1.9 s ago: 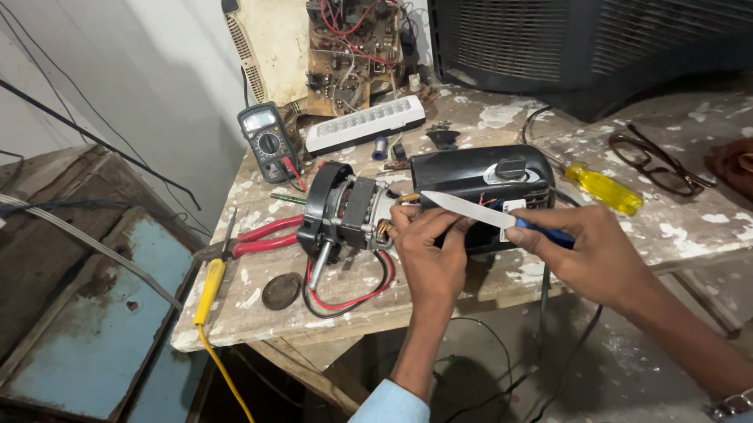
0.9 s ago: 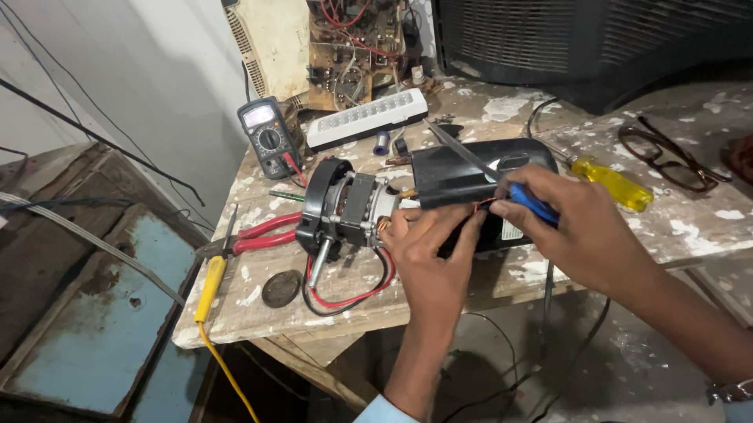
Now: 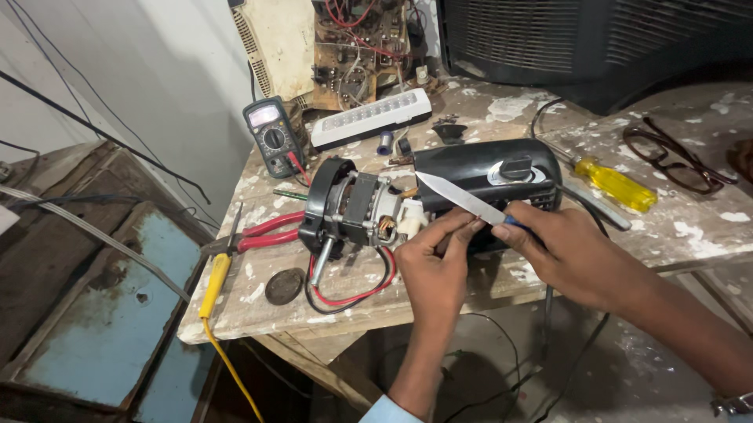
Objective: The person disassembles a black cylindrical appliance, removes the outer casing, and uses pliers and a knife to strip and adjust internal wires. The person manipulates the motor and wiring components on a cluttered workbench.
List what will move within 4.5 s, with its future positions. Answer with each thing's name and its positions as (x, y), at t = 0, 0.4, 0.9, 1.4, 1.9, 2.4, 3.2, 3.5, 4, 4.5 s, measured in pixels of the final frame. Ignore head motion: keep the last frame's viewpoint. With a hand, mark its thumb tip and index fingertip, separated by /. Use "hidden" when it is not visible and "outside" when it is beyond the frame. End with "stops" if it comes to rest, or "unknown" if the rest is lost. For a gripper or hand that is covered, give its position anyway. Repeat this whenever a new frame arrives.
knife with blue handle: (482, 210) (473, 205) (472, 211) (463, 207) (490, 213) (483, 212) (433, 269) (419, 256) (489, 206) (501, 199)
right hand: (491, 232)/(508, 226) (486, 239)/(518, 216) (481, 239)/(509, 245) (481, 249)/(496, 243) (497, 243)/(521, 243) (490, 244)/(513, 247) (452, 286)/(468, 269) (445, 292)/(456, 278) (487, 236)/(499, 237) (484, 240)/(494, 232)

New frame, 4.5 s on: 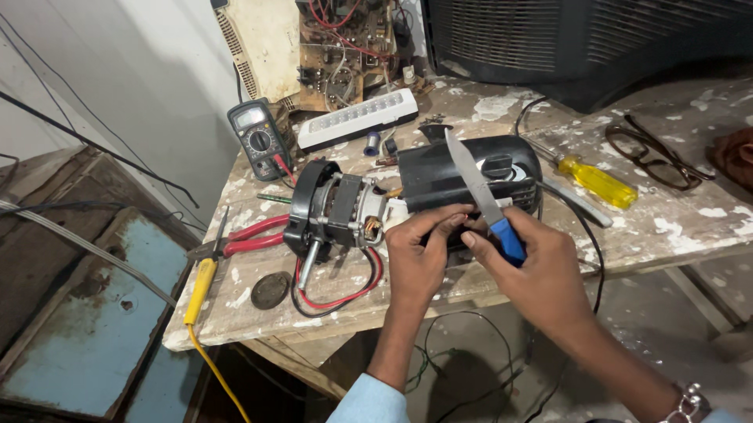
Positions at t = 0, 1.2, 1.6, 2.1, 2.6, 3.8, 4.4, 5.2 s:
knife with blue handle: (485, 199) (490, 196) (467, 203) (482, 185) (487, 212) (476, 230) (474, 228) (435, 247)
thin red appliance wires: (473, 214) (463, 218) (458, 216) (459, 215) (470, 210) hidden (454, 216) (460, 216)
left hand: (455, 217)/(464, 204) (455, 231)/(453, 220) (450, 229)/(446, 211) (450, 226)/(447, 209) (463, 219)/(462, 204) (462, 232)/(470, 211) (455, 225)/(449, 212) (455, 233)/(435, 207)
right hand: (468, 240)/(478, 232) (476, 232)/(472, 227) (470, 235)/(479, 232) (474, 223)/(469, 227) (497, 244)/(497, 225) (504, 266)/(504, 223) (472, 237)/(469, 206) (461, 241)/(467, 221)

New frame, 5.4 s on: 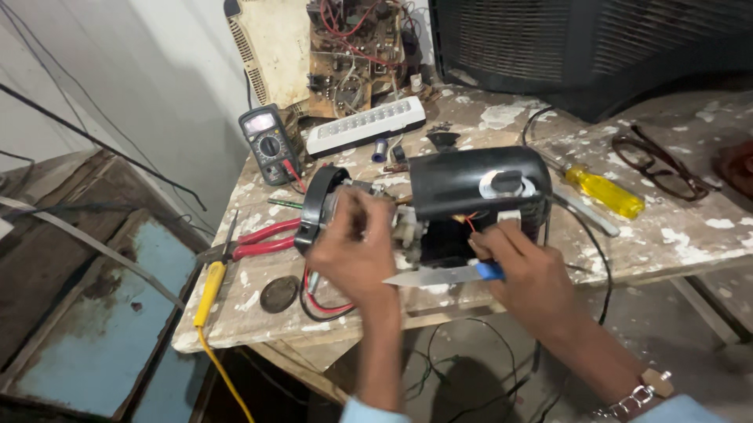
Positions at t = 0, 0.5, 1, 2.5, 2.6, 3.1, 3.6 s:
knife with blue handle: (452, 275) (467, 249) (449, 253) (536, 191) (526, 190) (487, 202) (493, 243)
thin red appliance wires: (469, 223) (461, 219) hidden (482, 217) (483, 217) (482, 219) (482, 208)
left hand: (370, 194)/(377, 189) (431, 245)/(427, 254) (460, 233)/(465, 206) (472, 230)/(475, 213) (472, 227)/(476, 211) (468, 228)/(472, 213) (470, 225)/(472, 206)
right hand: (478, 259)/(479, 236) (470, 234)/(472, 214) (496, 248)/(477, 219) (485, 233)/(493, 220) (488, 232)/(496, 219) (485, 237)/(492, 218) (484, 255)/(492, 226)

